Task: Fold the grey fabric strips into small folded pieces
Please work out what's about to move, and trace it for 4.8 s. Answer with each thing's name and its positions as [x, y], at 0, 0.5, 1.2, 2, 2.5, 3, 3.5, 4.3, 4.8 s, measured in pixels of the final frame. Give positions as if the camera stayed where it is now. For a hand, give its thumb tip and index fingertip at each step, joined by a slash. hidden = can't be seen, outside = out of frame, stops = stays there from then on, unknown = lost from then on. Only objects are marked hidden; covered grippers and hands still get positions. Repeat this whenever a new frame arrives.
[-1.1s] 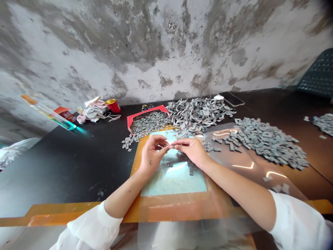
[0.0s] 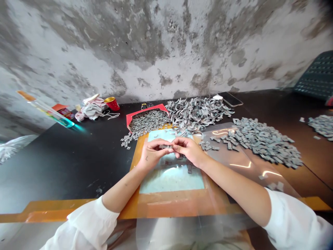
left hand: [173, 150]/[171, 145] [170, 145]/[162, 138] [170, 146]/[170, 145] [171, 148]/[168, 148] [171, 148]/[169, 149] [172, 148]/[171, 150] [172, 148]/[170, 148] [171, 146]/[170, 141] [171, 145]/[169, 146]
right hand: [171, 146]/[173, 150] [171, 149]/[167, 142] [173, 146]/[169, 144] [172, 147]/[168, 146] [174, 146]/[171, 148] [173, 147]/[170, 147] [173, 146]/[170, 148] [174, 145]/[182, 138] [173, 146]/[183, 140]

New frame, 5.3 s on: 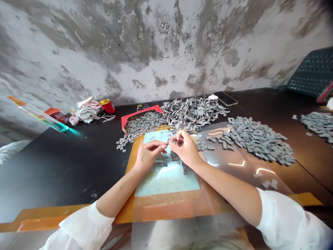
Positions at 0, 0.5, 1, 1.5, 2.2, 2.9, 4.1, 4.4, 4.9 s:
left hand: [166, 146]/[166, 145] [166, 148]/[165, 148] [166, 147]/[167, 144] [164, 146]/[163, 146] [166, 146]/[166, 145] [166, 147]/[167, 149] [143, 136]/[142, 135] [152, 138]/[154, 136] [147, 138]/[148, 134]
right hand: [171, 143]/[179, 141] [169, 145]/[174, 142] [169, 143]/[171, 140] [167, 146]/[168, 143] [167, 146]/[166, 144] [169, 145]/[169, 147] [164, 164]/[165, 164] [170, 146]/[168, 143] [173, 148]/[170, 141]

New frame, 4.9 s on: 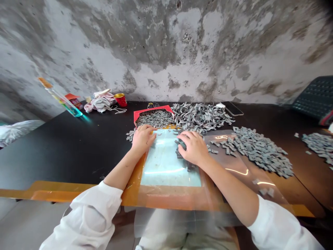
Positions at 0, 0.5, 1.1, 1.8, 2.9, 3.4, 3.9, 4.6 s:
bunch of folded grey fabric pieces: [186, 157] [188, 158] [186, 166] [235, 151] hidden hidden hidden hidden
left hand: [156, 134]/[157, 130] [160, 135]/[161, 132] [170, 161]/[175, 147] [170, 160]/[175, 148] [170, 160]/[176, 148] [169, 160]/[175, 147] [145, 128]/[146, 126] [159, 128]/[159, 126]
right hand: [180, 146]/[177, 139] [177, 150]/[177, 149] [174, 162]/[175, 159] [222, 148]/[221, 149] [191, 153]/[186, 143] [231, 156]/[223, 146] [200, 139]/[197, 141] [181, 134]/[179, 133]

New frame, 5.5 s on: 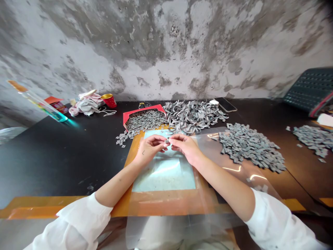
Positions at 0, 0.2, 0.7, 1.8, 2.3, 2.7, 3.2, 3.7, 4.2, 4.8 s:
grey fabric strip: [168, 141] [167, 141] [168, 142] [166, 142] [166, 144] [165, 144] [166, 143] [166, 146] [165, 148] [168, 144]
left hand: [168, 145]/[165, 140] [168, 145]/[166, 141] [168, 145]/[168, 141] [163, 142]/[164, 144] [167, 145]/[164, 146] [161, 138]/[160, 141] [164, 141]/[161, 137] [167, 145]/[163, 133] [167, 150]/[163, 134] [168, 150]/[168, 145]
right hand: [169, 141]/[171, 139] [169, 141]/[171, 141] [169, 143]/[169, 143] [167, 146]/[165, 142] [166, 147]/[164, 144] [166, 147]/[165, 143] [168, 146]/[165, 142] [167, 147]/[163, 144] [165, 151]/[162, 148] [167, 148]/[167, 138]

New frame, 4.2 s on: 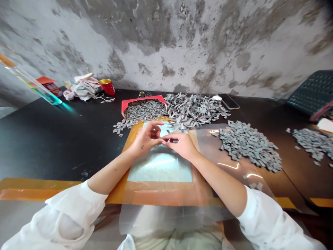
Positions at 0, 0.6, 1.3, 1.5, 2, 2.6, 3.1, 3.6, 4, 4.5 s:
left hand: [166, 142]/[162, 125] [166, 142]/[167, 137] [168, 140]/[167, 139] [167, 140]/[167, 140] [167, 141]/[166, 141] [166, 138]/[164, 141] [164, 137]/[162, 142] [164, 137]/[162, 141] [164, 138]/[160, 142] [165, 139]/[160, 134]
right hand: [163, 143]/[160, 140] [166, 140]/[166, 129] [170, 137]/[167, 132] [172, 137]/[168, 131] [171, 137]/[166, 133] [167, 138]/[166, 137] [165, 140]/[164, 135] [166, 140]/[163, 136] stops

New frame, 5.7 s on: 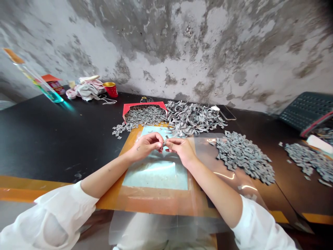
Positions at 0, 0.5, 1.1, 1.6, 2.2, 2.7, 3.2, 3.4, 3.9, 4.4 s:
left hand: [163, 144]/[161, 145] [163, 142]/[165, 142] [165, 141]/[163, 142] [165, 141]/[162, 143] [165, 143]/[164, 138] [166, 141]/[163, 141] [166, 141]/[162, 141] [165, 140]/[162, 140] [165, 140]/[162, 141] [166, 143]/[166, 140]

